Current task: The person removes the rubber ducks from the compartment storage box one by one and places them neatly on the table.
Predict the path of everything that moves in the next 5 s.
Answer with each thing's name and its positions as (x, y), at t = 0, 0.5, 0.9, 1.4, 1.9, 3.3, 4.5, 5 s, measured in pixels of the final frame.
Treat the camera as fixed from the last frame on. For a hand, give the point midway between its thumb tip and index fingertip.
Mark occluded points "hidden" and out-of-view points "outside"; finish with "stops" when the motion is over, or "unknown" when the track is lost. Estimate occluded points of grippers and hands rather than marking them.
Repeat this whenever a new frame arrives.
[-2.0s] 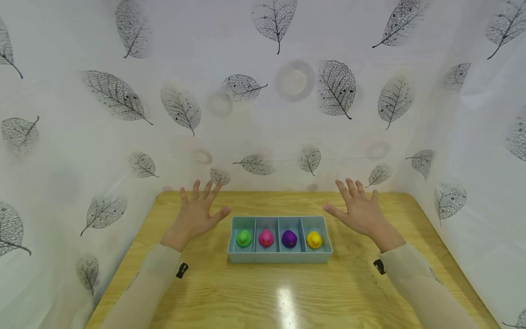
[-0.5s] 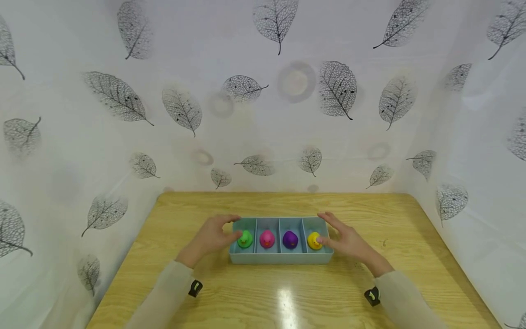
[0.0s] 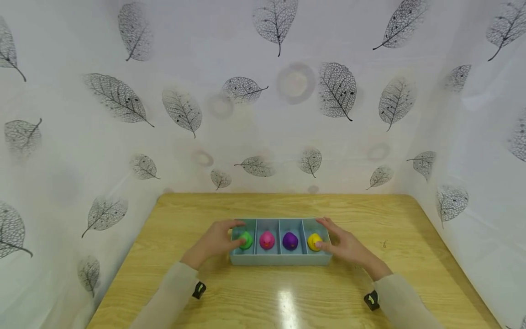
green rubber duck: (245, 240) (245, 240) (245, 240) (245, 240) (245, 240) (245, 238) (238, 221) (233, 219)
left hand: (245, 234) (246, 237) (247, 236) (248, 237) (247, 238) (248, 239) (239, 223) (234, 220)

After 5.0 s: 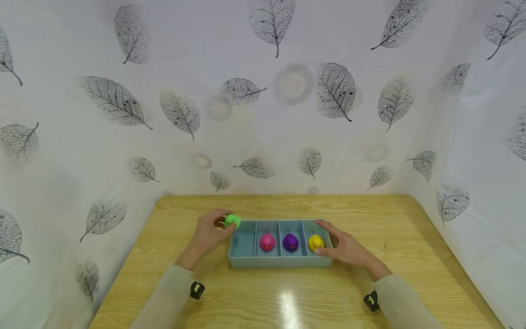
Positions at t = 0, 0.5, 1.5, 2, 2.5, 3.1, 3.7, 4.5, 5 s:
green rubber duck: (233, 221) (224, 220) (211, 218) (211, 220) (213, 223) (218, 225) stops
left hand: (234, 222) (225, 222) (212, 218) (211, 220) (212, 222) (217, 225) (217, 225) (219, 219) (229, 214)

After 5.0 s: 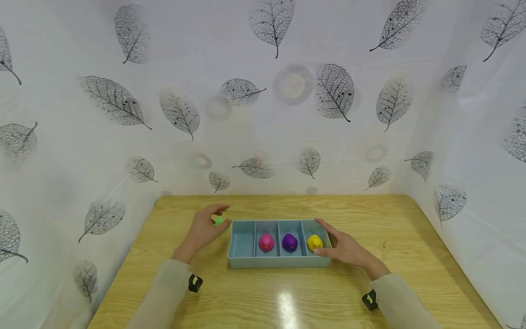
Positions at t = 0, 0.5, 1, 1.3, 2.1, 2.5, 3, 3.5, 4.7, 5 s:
left hand: (228, 214) (238, 217) (247, 221) (251, 224) (260, 233) (264, 235) (266, 236) (267, 239) (270, 240) (270, 242)

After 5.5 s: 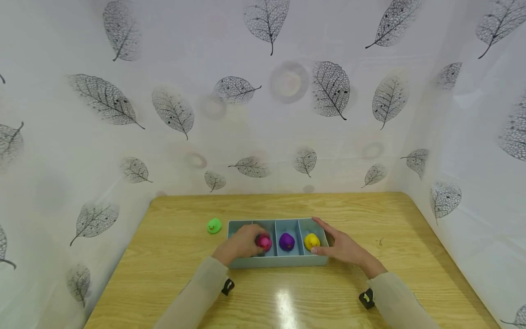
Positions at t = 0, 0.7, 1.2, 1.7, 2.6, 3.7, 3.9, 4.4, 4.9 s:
pink rubber duck: (264, 242) (266, 242) (265, 238) (262, 233) (239, 220) (214, 212) (210, 212) (203, 215) (199, 217)
left hand: (267, 246) (269, 244) (268, 241) (266, 235) (245, 220) (216, 213) (211, 212) (204, 214) (201, 217)

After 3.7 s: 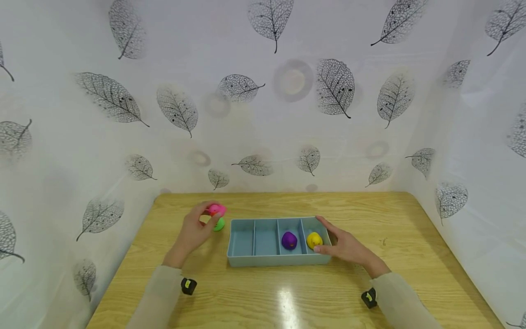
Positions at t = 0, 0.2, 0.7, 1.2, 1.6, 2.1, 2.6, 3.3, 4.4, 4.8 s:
pink rubber duck: (217, 210) (213, 210) (207, 213) (203, 215) (202, 216) (201, 219) stops
left hand: (219, 210) (215, 210) (207, 212) (204, 215) (202, 216) (203, 217) (204, 218) (202, 220) (202, 209) (216, 205)

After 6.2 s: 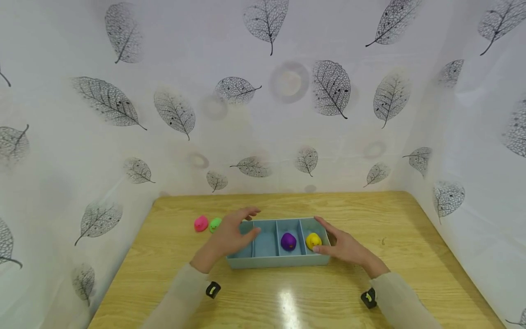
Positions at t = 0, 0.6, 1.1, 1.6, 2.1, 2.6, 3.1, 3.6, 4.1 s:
left hand: (260, 221) (272, 226) (279, 232) (284, 233) (288, 234) (290, 237) (293, 239) stops

